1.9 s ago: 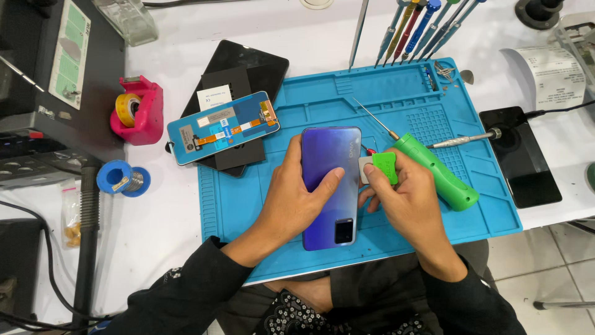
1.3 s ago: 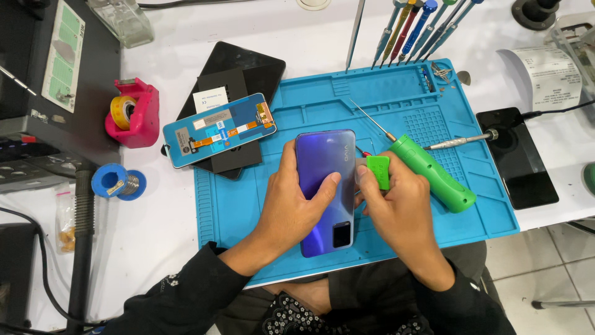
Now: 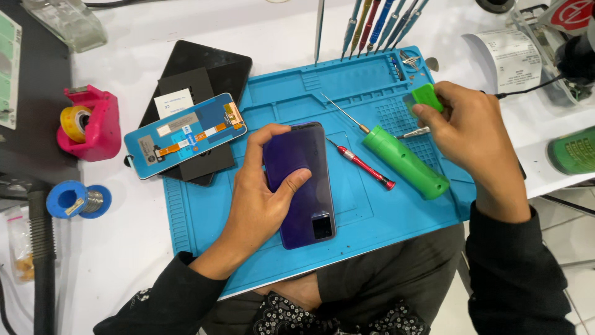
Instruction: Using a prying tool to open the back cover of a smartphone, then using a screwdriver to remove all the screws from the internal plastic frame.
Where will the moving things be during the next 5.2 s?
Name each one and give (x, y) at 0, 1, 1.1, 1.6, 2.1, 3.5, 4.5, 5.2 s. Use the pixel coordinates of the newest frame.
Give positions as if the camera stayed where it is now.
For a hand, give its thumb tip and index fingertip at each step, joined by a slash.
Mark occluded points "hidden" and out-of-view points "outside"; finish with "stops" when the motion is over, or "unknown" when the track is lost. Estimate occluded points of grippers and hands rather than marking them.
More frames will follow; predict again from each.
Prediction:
smartphone body: (299, 185) (305, 192) (318, 180) (352, 148) (386, 156) (259, 212) (268, 224) (263, 233)
phone back cover: (299, 185) (307, 195) (304, 202) (302, 302) (291, 207) (306, 194) stops
green prying tool with metal blade: (423, 100) (402, 105) stops
silver screwdriver: (420, 131) (420, 131) (420, 131) (420, 131) (420, 131) (424, 130) (382, 205) (344, 195)
left hand: (308, 171)/(287, 133) (295, 175)/(272, 140) (297, 191)/(276, 149) outside (304, 254)/(299, 259) (258, 206)/(251, 185) (265, 221)/(250, 201) (235, 215)/(282, 207)
right hand: (419, 108)/(448, 122) (338, 161)/(281, 196) (336, 151)/(277, 180) (390, 128)/(315, 140) (435, 143)/(345, 143) (433, 134)/(432, 128) (393, 210)/(393, 203) (352, 199)/(361, 197)

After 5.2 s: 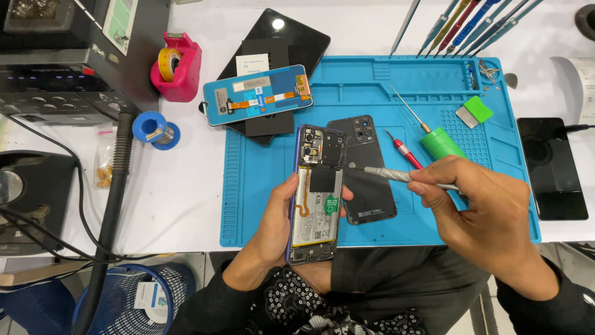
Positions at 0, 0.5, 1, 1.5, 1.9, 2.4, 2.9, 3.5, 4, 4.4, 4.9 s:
smartphone body: (317, 195) (322, 200) (324, 204) (319, 202) (322, 200) (322, 200) (322, 202) (329, 206) stops
silver screwdriver: (407, 177) (410, 181) (406, 187) (386, 180) (389, 180) (388, 182) (389, 184) (402, 193) (402, 182) (402, 180) (377, 173)
left hand: (296, 173)/(339, 177) (304, 176)/(344, 184) (308, 181)/(353, 202) (324, 208)/(346, 201) (324, 202)/(351, 180) (324, 204)/(351, 182) (325, 214)/(352, 194) (333, 218)/(369, 188) (333, 217)/(370, 189) (331, 221)/(368, 194) (331, 221)/(359, 208)
right hand: (413, 182)/(423, 183) (414, 185)/(422, 185) (414, 194)/(413, 189) (400, 192)/(408, 186) (407, 188)/(398, 175) (380, 208)/(379, 165) (395, 197)/(397, 181) (409, 207)/(413, 194) (410, 196)/(411, 181) (409, 194)/(407, 176) (430, 194)/(384, 176)

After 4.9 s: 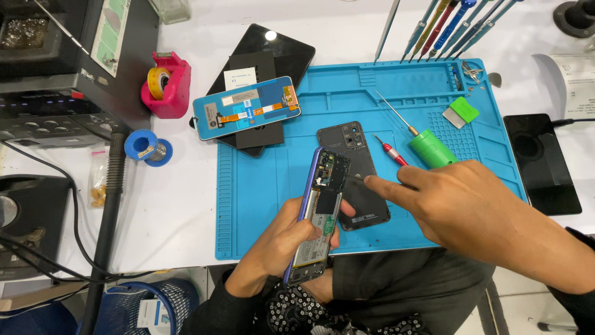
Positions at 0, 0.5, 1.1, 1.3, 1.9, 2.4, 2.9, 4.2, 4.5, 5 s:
silver screwdriver: (364, 179) (364, 181) (380, 186) (383, 186) (387, 187) (395, 191) (401, 189) (399, 185) (381, 185) (401, 188)
left hand: (320, 229)/(349, 214) (321, 231)/(348, 217) (320, 230)/(349, 218) (320, 230)/(349, 217) (321, 230)/(350, 216) (322, 231)/(358, 203) (322, 229)/(357, 196) (323, 239)/(362, 203) (326, 238)/(360, 216) (326, 238)/(362, 212)
right hand: (419, 196)/(373, 181) (424, 199)/(375, 178) (390, 197)/(420, 202) (381, 209)/(375, 163) (380, 212)/(372, 153) (395, 201)/(396, 178) (404, 201)/(411, 188) (405, 197)/(406, 184) (411, 203)/(394, 183) (408, 195)/(417, 186)

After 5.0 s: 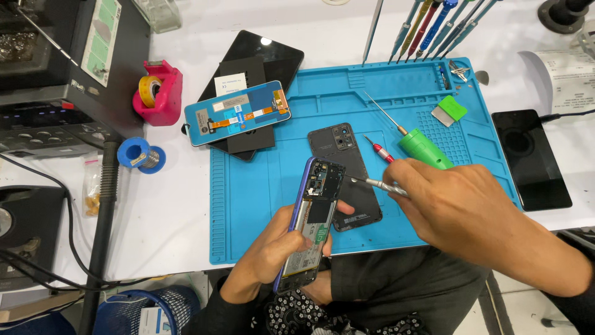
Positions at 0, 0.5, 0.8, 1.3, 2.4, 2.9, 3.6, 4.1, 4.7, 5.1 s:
silver screwdriver: (390, 188) (378, 184) (377, 184) (391, 187) (378, 186) (356, 179) (385, 189) (381, 188) (376, 213) (377, 188)
right hand: (396, 195)/(404, 185) (389, 192)/(417, 198) (389, 194)/(418, 198) (393, 197)/(401, 183) (388, 199)/(388, 184) (407, 198)/(370, 182) (399, 198)/(395, 181) (386, 200)/(398, 191) (388, 228)/(392, 214) (390, 204)/(386, 186)

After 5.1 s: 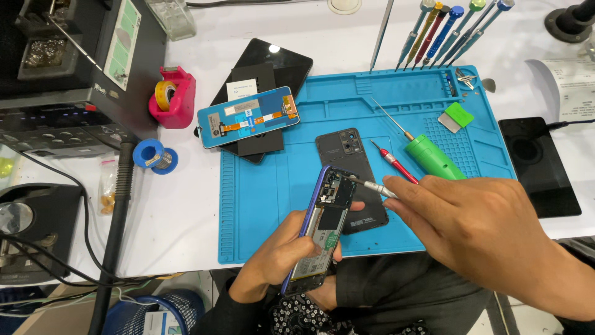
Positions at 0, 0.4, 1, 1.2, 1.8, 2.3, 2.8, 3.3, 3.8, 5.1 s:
silver screwdriver: (383, 190) (381, 190) (354, 178) (377, 187) (378, 190) (389, 193) (396, 192) (379, 214) (374, 217) (350, 206)
left hand: (324, 243)/(361, 207) (323, 244)/(362, 213) (321, 246)/(343, 242) (320, 247)/(342, 243) (321, 245)/(343, 241) (322, 245)/(345, 241) (320, 243)/(352, 227) (325, 246)/(359, 218) (326, 245)/(361, 214) (321, 244)/(350, 232)
right hand: (396, 206)/(392, 188) (393, 206)/(391, 187) (402, 201)/(368, 179) (392, 199)/(421, 204) (380, 212)/(394, 185) (390, 205)/(394, 174) (397, 204)/(408, 190) (387, 229)/(407, 227) (382, 231)/(382, 214) (397, 226)/(362, 206)

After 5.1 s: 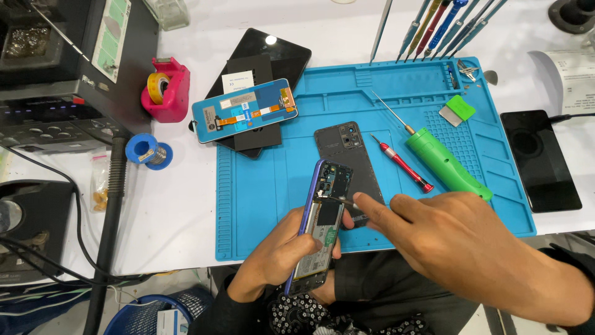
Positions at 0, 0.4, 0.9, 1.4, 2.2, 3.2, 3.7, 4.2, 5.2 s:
silver screwdriver: (351, 202) (365, 210) (369, 210) (373, 203) (369, 194) (375, 195) (375, 195) (377, 197) (389, 195)
left hand: (321, 242)/(351, 229) (320, 242)/(351, 230) (320, 243)/(354, 226) (322, 238)/(358, 203) (321, 243)/(360, 205) (321, 242)/(350, 235) (319, 243)/(345, 236) (322, 243)/(346, 235) (322, 245)/(361, 222)
right hand: (399, 222)/(363, 202) (369, 246)/(355, 184) (378, 228)/(382, 209) (389, 214)/(398, 212) (390, 213)/(376, 191) (384, 213)/(387, 187) (385, 213)/(414, 213) (377, 222)/(370, 165) (402, 213)/(402, 194)

